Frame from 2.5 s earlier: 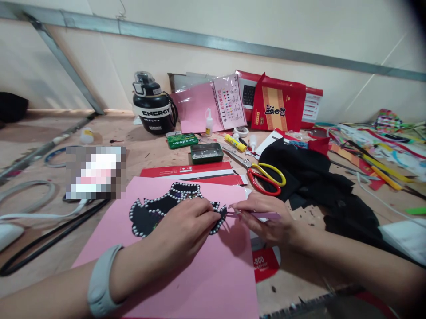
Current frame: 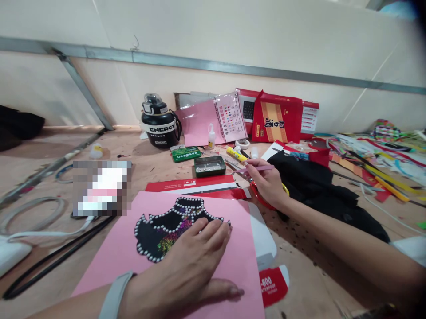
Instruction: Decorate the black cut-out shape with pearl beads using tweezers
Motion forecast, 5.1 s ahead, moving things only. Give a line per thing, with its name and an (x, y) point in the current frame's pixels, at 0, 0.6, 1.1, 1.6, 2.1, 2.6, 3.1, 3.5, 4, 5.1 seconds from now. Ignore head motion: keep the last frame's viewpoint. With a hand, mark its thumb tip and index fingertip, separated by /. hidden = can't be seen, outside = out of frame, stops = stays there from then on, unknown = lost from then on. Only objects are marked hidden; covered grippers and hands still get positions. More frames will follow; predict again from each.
pink tweezers: (258, 168) (243, 166) (240, 168) (242, 168) (241, 168) (241, 167) (240, 169) (244, 166) (244, 160) (246, 177)
left hand: (246, 305)/(234, 235) (245, 302)/(233, 237) (240, 295)/(233, 235) (240, 299)/(234, 234) (241, 298)/(234, 234) (241, 300)/(235, 234) (240, 299)/(235, 234) (240, 297)/(235, 234) (240, 282)/(236, 236) (235, 289)/(243, 297)
right hand: (248, 167)/(245, 165) (235, 167)/(232, 165) (234, 167)/(230, 168) (236, 168)/(234, 167) (235, 167)/(233, 167) (237, 166)/(234, 166) (235, 169)/(231, 168) (238, 164)/(236, 165) (239, 155)/(239, 156) (239, 174)/(237, 175)

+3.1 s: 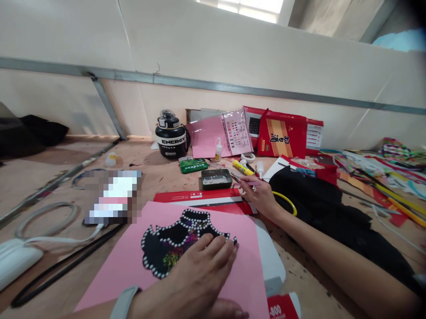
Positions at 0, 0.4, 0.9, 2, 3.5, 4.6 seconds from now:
pink tweezers: (247, 183) (251, 180) (252, 174) (254, 191) (245, 253) (245, 249)
left hand: outside/(242, 251) outside/(243, 252) (249, 307)/(244, 254) (245, 314)/outside (218, 215)/(228, 233) (218, 217)/(227, 229)
right hand: (242, 182)/(238, 181) (246, 177)/(243, 179) (247, 170)/(246, 170) (246, 188)/(244, 189) (245, 263)/(229, 260) (241, 248)/(229, 249)

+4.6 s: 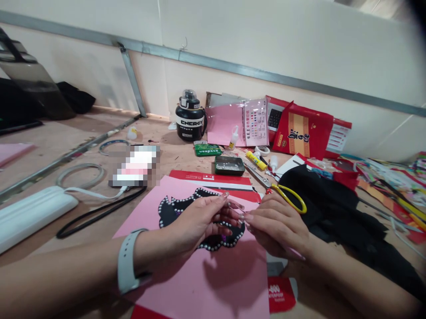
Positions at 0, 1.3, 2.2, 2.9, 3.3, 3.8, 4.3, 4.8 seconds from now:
pink tweezers: (258, 226) (258, 227) (295, 187) (322, 190) (261, 273) (254, 294) (249, 274) (259, 271)
small metal tin of pearl beads: (229, 166) (229, 166) (230, 164) (232, 208) (221, 270) (217, 287) (226, 282) (226, 289)
left hand: (233, 196)/(239, 208) (232, 198)/(236, 210) (225, 155)/(218, 158) (211, 193)/(221, 194) (203, 244)/(213, 241) (200, 255)/(217, 249) (201, 252)/(213, 250) (204, 257)/(216, 257)
right hand: (253, 226)/(244, 222) (252, 230)/(243, 225) (275, 181)/(273, 176) (303, 189)/(296, 183) (243, 298)/(229, 289) (237, 308)/(225, 307) (240, 287)/(233, 287) (243, 288)/(234, 289)

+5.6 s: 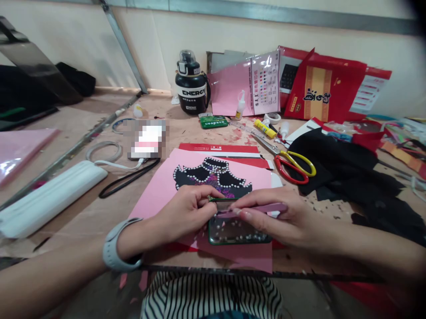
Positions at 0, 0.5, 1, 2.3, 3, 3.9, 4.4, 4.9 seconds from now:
pink tweezers: (253, 210) (259, 210) (260, 205) (255, 221) (256, 222) (288, 137) (283, 118) (267, 114)
small metal tin of pearl beads: (238, 223) (239, 223) (239, 219) (229, 207) (230, 205) (242, 149) (233, 136) (238, 133)
left hand: (216, 206)/(225, 205) (219, 205)/(226, 208) (218, 203)/(224, 204) (213, 197)/(222, 194) (215, 196)/(222, 193) (223, 144)/(229, 148) (221, 130)/(223, 134) unknown
right hand: (245, 216)/(234, 216) (250, 208)/(249, 223) (247, 211)/(238, 207) (238, 226)/(230, 223) (237, 223)/(228, 222) (275, 131)/(270, 132) (273, 110)/(269, 113) (261, 107)/(259, 109)

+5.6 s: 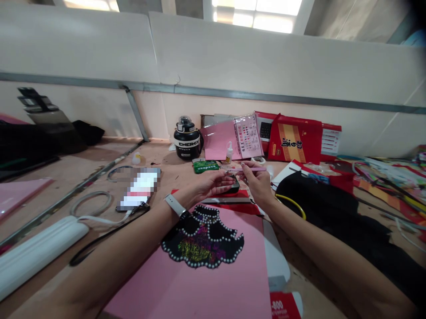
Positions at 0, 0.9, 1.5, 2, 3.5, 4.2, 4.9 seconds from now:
pink tweezers: (248, 170) (248, 170) (247, 171) (248, 171) (254, 167) (242, 181) (246, 178)
right hand: (243, 164)/(241, 164) (242, 166)/(240, 165) (242, 166)/(239, 164) (242, 167)/(239, 166) (248, 162)/(249, 162) (235, 182)/(228, 177) (239, 177)/(233, 171)

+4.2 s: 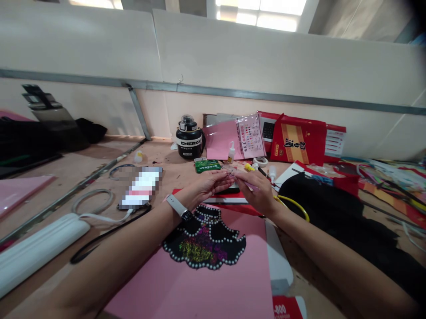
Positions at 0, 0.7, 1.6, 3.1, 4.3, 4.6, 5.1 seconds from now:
pink tweezers: (245, 182) (249, 178) (250, 174) (246, 178) (282, 250) stops
left hand: (230, 173)/(233, 173) (227, 172)/(232, 172) (227, 170)/(233, 172) (226, 168)/(232, 170) (248, 233)/(244, 225) (250, 238)/(245, 226) (250, 241)/(247, 228)
right hand: (238, 182)/(231, 177) (242, 177)/(236, 171) (245, 173)/(241, 167) (240, 179)/(234, 172) (272, 249)/(264, 243) stops

